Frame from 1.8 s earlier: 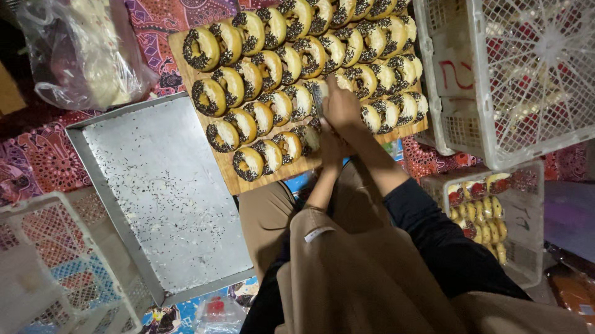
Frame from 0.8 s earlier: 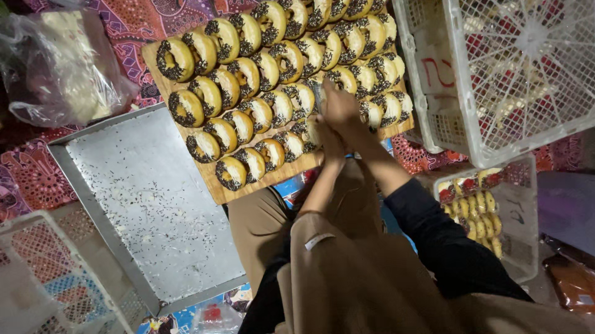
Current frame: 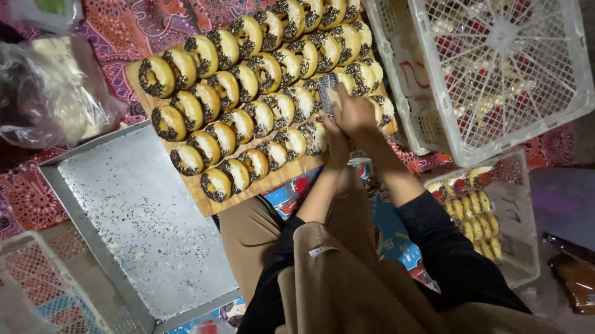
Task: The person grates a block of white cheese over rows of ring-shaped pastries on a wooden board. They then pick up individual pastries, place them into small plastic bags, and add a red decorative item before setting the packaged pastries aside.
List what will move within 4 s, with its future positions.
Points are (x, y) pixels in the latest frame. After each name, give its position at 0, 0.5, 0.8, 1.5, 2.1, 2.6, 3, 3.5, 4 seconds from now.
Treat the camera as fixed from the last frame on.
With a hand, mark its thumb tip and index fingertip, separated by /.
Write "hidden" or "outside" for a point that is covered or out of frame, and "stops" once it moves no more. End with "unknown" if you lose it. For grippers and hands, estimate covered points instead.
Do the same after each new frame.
small metal hand grater: (326, 94) (335, 118) (344, 108) (333, 88) (333, 85) (337, 99) (360, 111) (352, 78) (378, 114)
block of white cheese: (335, 96) (325, 80) (365, 80) (350, 88) (345, 87) (336, 75) (387, 74) (369, 77) (384, 68)
left hand: (321, 111)/(352, 112) (332, 126)/(343, 138) (336, 125)/(352, 140) (327, 94)/(352, 111) (328, 96)/(356, 95) (334, 108)/(351, 127) (350, 128)/(372, 128) (350, 88)/(364, 88) (366, 126)/(392, 137)
right hand: (332, 101)/(335, 82) (322, 79)/(323, 60) (354, 76)/(363, 59) (337, 92)/(355, 58) (338, 93)/(348, 68) (334, 73)/(335, 49) (375, 67)/(386, 48) (363, 74)/(373, 58) (375, 62)/(387, 43)

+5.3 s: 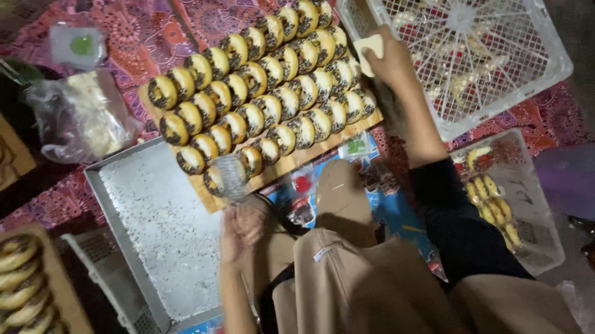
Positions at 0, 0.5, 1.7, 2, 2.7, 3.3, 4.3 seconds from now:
small metal hand grater: (231, 177) (189, 268) (172, 224) (193, 149) (202, 123) (212, 127) (206, 123)
block of white cheese: (369, 52) (388, 121) (294, 177) (226, 128) (194, 120) hidden (196, 122)
left hand: (228, 218)/(240, 217) (191, 265)/(200, 274) (187, 237)/(189, 239) (206, 164)/(218, 167) (211, 139)/(214, 124) (221, 139)/(235, 133) (216, 132)/(227, 125)
right hand: (361, 51)/(371, 35) (388, 116)/(390, 109) (287, 182)/(286, 170) (222, 128)/(222, 110) (193, 123)/(191, 108) (178, 115)/(169, 104) (194, 127)/(189, 105)

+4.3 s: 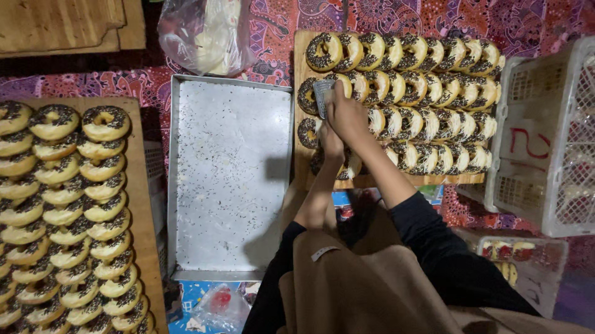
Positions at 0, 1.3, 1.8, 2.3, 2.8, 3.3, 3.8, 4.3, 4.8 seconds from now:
small metal hand grater: (323, 96) (238, 143) (336, 94) (334, 94) (353, 133) (351, 88) (362, 121) (365, 94) (371, 109)
block of white cheese: (331, 96) (378, 91) (347, 87) (344, 90) (356, 69) (364, 87) (355, 76) (384, 80) (376, 78)
left hand: (330, 111)/(339, 110) (253, 165)/(261, 166) (335, 109)/(349, 112) (353, 114)/(347, 106) (343, 149)/(358, 163) (345, 104)/(365, 107) (352, 133)/(369, 149) (357, 104)/(375, 121) (375, 116)/(379, 121)
right hand: (327, 99)/(336, 77) (373, 89)/(384, 77) (345, 85)/(356, 67) (341, 88)/(350, 71) (347, 71)/(359, 53) (361, 86)/(370, 75) (353, 71)/(363, 53) (383, 79)/(395, 64) (376, 70)/(386, 57)

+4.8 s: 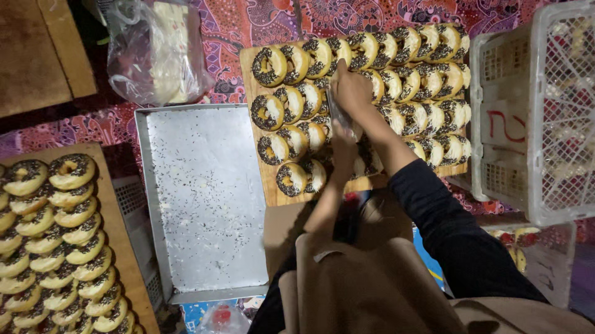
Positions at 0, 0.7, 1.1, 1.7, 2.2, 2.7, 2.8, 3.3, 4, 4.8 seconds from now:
small metal hand grater: (337, 111) (346, 91) (353, 119) (364, 88) (374, 122) (378, 86) (375, 88) (389, 119) (392, 89) (417, 97)
block of white cheese: (333, 82) (358, 90) (350, 83) (374, 89) (374, 76) (391, 84) (388, 84) (406, 69) (405, 87) (437, 79)
left hand: (340, 119)/(349, 122) (341, 107)/(363, 115) (345, 128)/(360, 144) (359, 105)/(379, 105) (365, 136)/(376, 152) (373, 102)/(395, 98) (374, 102)/(396, 99) (383, 135)/(393, 144) (404, 110)/(413, 115) (422, 115)/(428, 128)
right hand: (330, 74)/(339, 59) (354, 89)/(367, 72) (346, 78)/(356, 59) (368, 87)/(383, 68) (368, 71)/(381, 56) (386, 81)/(400, 64) (383, 79)/(396, 63) (397, 62)/(415, 46) (401, 79)/(412, 64) (435, 75)/(452, 57)

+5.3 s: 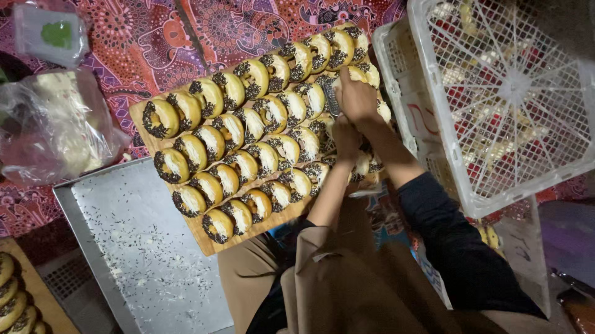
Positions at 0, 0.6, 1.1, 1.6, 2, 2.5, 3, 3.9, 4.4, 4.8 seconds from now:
small metal hand grater: (331, 96) (355, 92) (348, 91) (376, 103) (370, 77) (367, 87) (333, 154) (156, 257) (118, 315) (135, 246)
block of white cheese: (337, 86) (369, 76) (355, 78) (389, 58) (381, 72) (397, 64) (417, 53) (289, 208) (171, 290) (190, 265)
small cheese fragment: hidden hidden hidden hidden hidden hidden hidden hidden (218, 278) (208, 288)
left hand: (353, 110)/(360, 120) (369, 109)/(375, 117) (373, 113)/(372, 115) (378, 117)/(387, 131) (385, 83)/(396, 91) (397, 96)/(399, 101) (335, 192)/(337, 184) (180, 263)/(184, 270) (167, 290)/(151, 296) (185, 251)/(178, 244)
right hand: (332, 82)/(340, 59) (358, 73)/(374, 55) (346, 72)/(357, 54) (374, 55)/(393, 27) (372, 66)/(387, 50) (365, 52)/(374, 37) (410, 46)/(423, 28) (297, 203)/(281, 197) (186, 280)/(190, 266) (178, 266)/(174, 253)

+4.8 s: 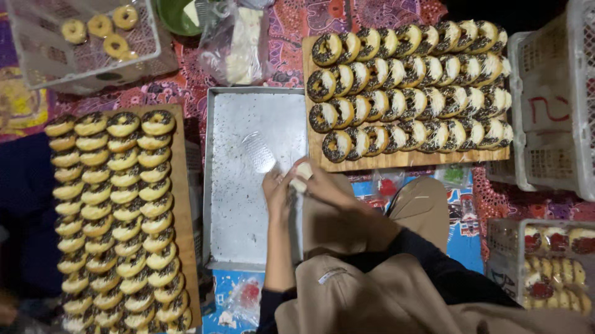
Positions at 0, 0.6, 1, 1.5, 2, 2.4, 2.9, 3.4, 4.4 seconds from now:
small metal hand grater: (258, 151) (345, 67) (341, 70) (343, 68) (356, 87) (366, 69) (355, 71) (374, 79) (390, 68)
block of white cheese: (301, 176) (348, 50) hidden hidden hidden hidden hidden (375, 38) (397, 31)
small cheese fragment: (286, 220) (268, 230) stops
left hand: (294, 170)/(285, 166) (349, 80)/(361, 92) (351, 82)/(364, 95) (350, 82)/(367, 88) (363, 99)/(371, 106) (373, 85)/(379, 93) (362, 78)/(371, 89) (380, 91)/(383, 101) (399, 84)/(402, 87)
right hand: (294, 172)/(292, 163) (344, 47)/(351, 37) (338, 62)/(345, 46) (334, 51)/(340, 36) (331, 35)/(333, 24) (360, 37)/(368, 33) (349, 36)/(352, 26) (364, 31)/(374, 19) (387, 25)/(395, 16)

